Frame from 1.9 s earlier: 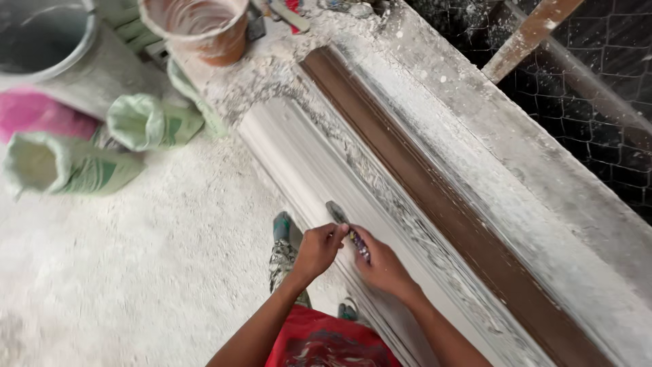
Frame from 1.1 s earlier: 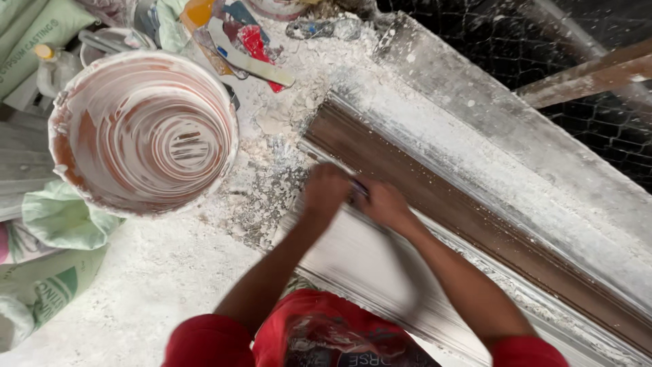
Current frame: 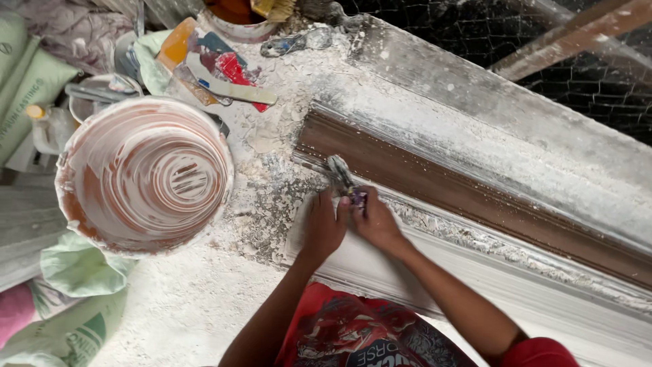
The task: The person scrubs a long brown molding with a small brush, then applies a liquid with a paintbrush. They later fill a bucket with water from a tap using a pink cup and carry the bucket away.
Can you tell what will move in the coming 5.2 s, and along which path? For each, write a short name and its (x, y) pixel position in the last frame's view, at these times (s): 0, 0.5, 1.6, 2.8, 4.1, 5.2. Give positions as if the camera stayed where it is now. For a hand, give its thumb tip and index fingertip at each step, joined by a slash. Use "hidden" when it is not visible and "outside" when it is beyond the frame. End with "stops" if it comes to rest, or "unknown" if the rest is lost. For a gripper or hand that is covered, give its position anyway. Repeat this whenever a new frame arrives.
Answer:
small purple-handled scraper brush: (345, 182) (326, 188) (339, 171) (319, 163) (373, 190) (421, 195)
left hand: (346, 200)/(339, 190) (323, 203)/(319, 197) (328, 174)/(311, 176) (309, 166)/(315, 162) (356, 186)/(375, 182) (419, 195)/(404, 185)
right hand: (352, 208)/(359, 190) (405, 241)/(411, 222) (436, 231)/(461, 222) (432, 232)/(459, 221) (452, 246)/(462, 234) (516, 258)/(538, 248)

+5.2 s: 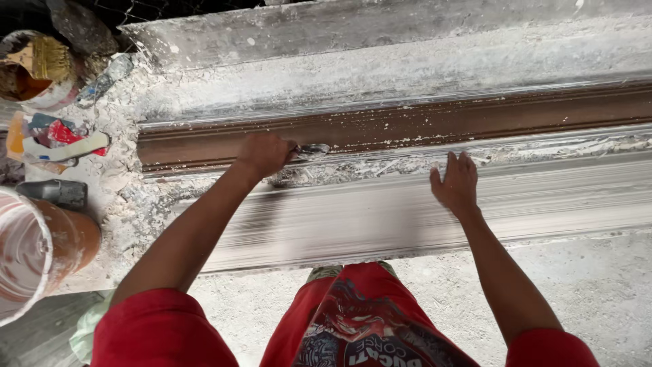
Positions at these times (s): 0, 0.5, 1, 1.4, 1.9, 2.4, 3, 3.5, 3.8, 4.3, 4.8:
small purple-handled scraper brush: (304, 152) (332, 150) (317, 170) (463, 158) (345, 167) (435, 148) (491, 149) (391, 152) (440, 150) (559, 137) (446, 160)
left hand: (297, 153)/(286, 151) (317, 158)/(315, 152) (297, 172)/(313, 161) (452, 158)/(450, 159) (326, 163)/(343, 152) (415, 150)/(438, 144) (475, 147)/(479, 144) (389, 155)/(380, 150) (435, 154)/(424, 149) (541, 144)/(536, 143) (424, 164)/(442, 153)
right hand: (429, 165)/(450, 144) (430, 169)/(450, 145) (427, 168)/(451, 144) (436, 169)/(450, 146) (433, 173)/(448, 155) (542, 160)/(565, 140) (551, 157)/(568, 137) (550, 158)/(567, 141) (555, 153)/(570, 140) (563, 147)/(573, 138) (638, 164)/(640, 153)

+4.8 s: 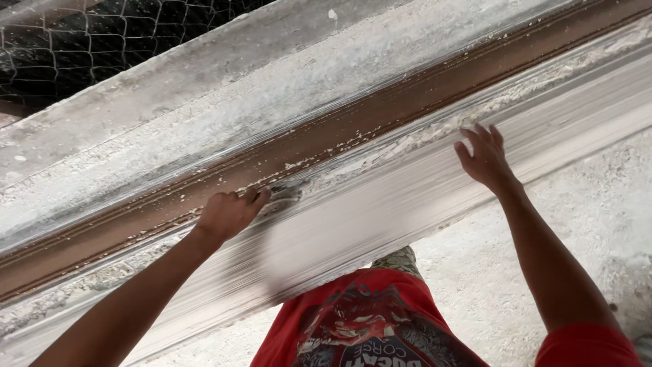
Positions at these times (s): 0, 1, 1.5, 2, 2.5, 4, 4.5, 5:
small purple-handled scraper brush: (275, 194) (424, 132) (296, 168) (300, 167) (393, 129) (390, 140) (419, 115) (448, 104)
left hand: (251, 206)/(269, 187) (407, 142)/(407, 140) (291, 180)/(285, 165) (293, 182)/(294, 162) (376, 145)/(374, 140) (376, 153)/(389, 137) (410, 127)/(405, 125) (435, 116)/(432, 115)
right hand: (453, 141)/(459, 126) (467, 118)/(470, 98) (462, 119)/(471, 99) (465, 120)/(476, 96) (465, 120)/(479, 91) (544, 88)/(546, 67) (548, 85)/(552, 62) (545, 82)/(552, 58)

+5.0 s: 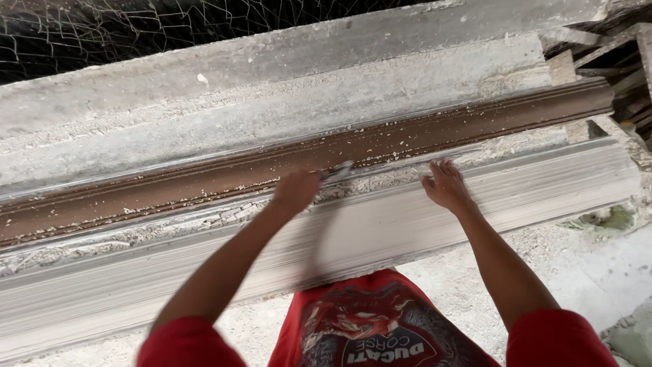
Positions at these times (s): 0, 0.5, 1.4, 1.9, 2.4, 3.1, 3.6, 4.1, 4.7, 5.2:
small purple-handled scraper brush: (331, 173) (368, 165) (388, 160) (321, 177) (332, 186) (446, 165) (427, 171) (433, 168) (446, 165) (420, 170)
left hand: (315, 183)/(317, 180) (352, 170)/(351, 173) (374, 164)/(371, 165) (293, 188)/(310, 179) (322, 204)/(327, 187) (424, 173)/(428, 165) (402, 183)/(408, 174) (414, 179)/(416, 170) (420, 174)/(429, 162) (399, 175)/(412, 163)
right hand: (416, 173)/(429, 152) (414, 172)/(428, 152) (412, 186)/(418, 167) (475, 154)/(490, 118) (464, 160)/(488, 118) (464, 160)/(489, 115) (463, 164)/(487, 123) (463, 162)/(487, 119) (469, 169)/(486, 120) (468, 168)/(486, 120)

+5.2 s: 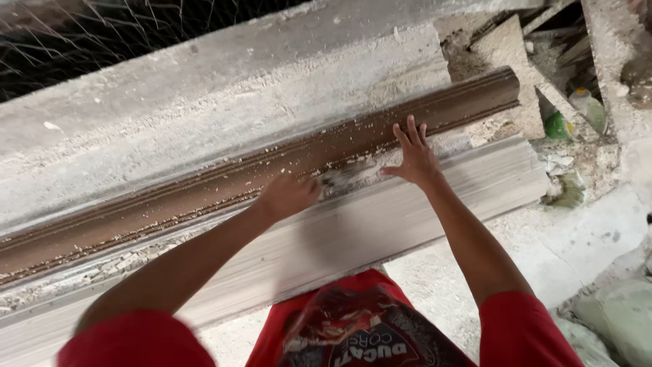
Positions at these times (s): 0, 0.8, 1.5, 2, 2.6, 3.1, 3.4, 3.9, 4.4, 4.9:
small purple-handled scraper brush: (325, 183) (339, 178) (343, 169) (362, 163) (259, 217) (292, 199) (237, 263) (251, 302) (240, 329) outside
left hand: (303, 192)/(316, 178) (331, 183)/(343, 168) (346, 176)/(344, 166) (347, 172)/(346, 159) (247, 235)/(255, 219) (294, 218)/(285, 193) (253, 274)/(231, 256) (257, 290)/(259, 280) (248, 314)/(247, 306) (196, 359)/(197, 341)
right hand: (379, 174)/(395, 120) (378, 175)/(393, 120) (380, 172)/(394, 118) (387, 166)/(394, 117) (402, 169)/(409, 170) (368, 177)/(369, 171) (315, 196)/(315, 190) (291, 271)/(288, 266) (289, 284)/(286, 277) (235, 333)/(234, 326)

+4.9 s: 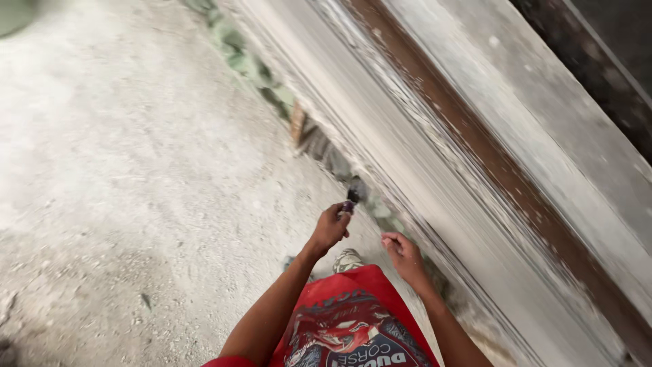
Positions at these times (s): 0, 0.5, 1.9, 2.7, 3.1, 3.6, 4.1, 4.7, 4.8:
small purple-handled scraper brush: (350, 201) (223, 161) outside outside stops
long brown molding: (474, 138) (474, 138) (474, 138) (474, 138) outside outside outside outside outside
left hand: (351, 212)/(352, 204) (232, 174)/(230, 172) outside outside outside outside outside outside outside
right hand: (384, 237)/(380, 231) (275, 158)/(276, 158) outside outside outside/(318, 15) outside outside outside outside

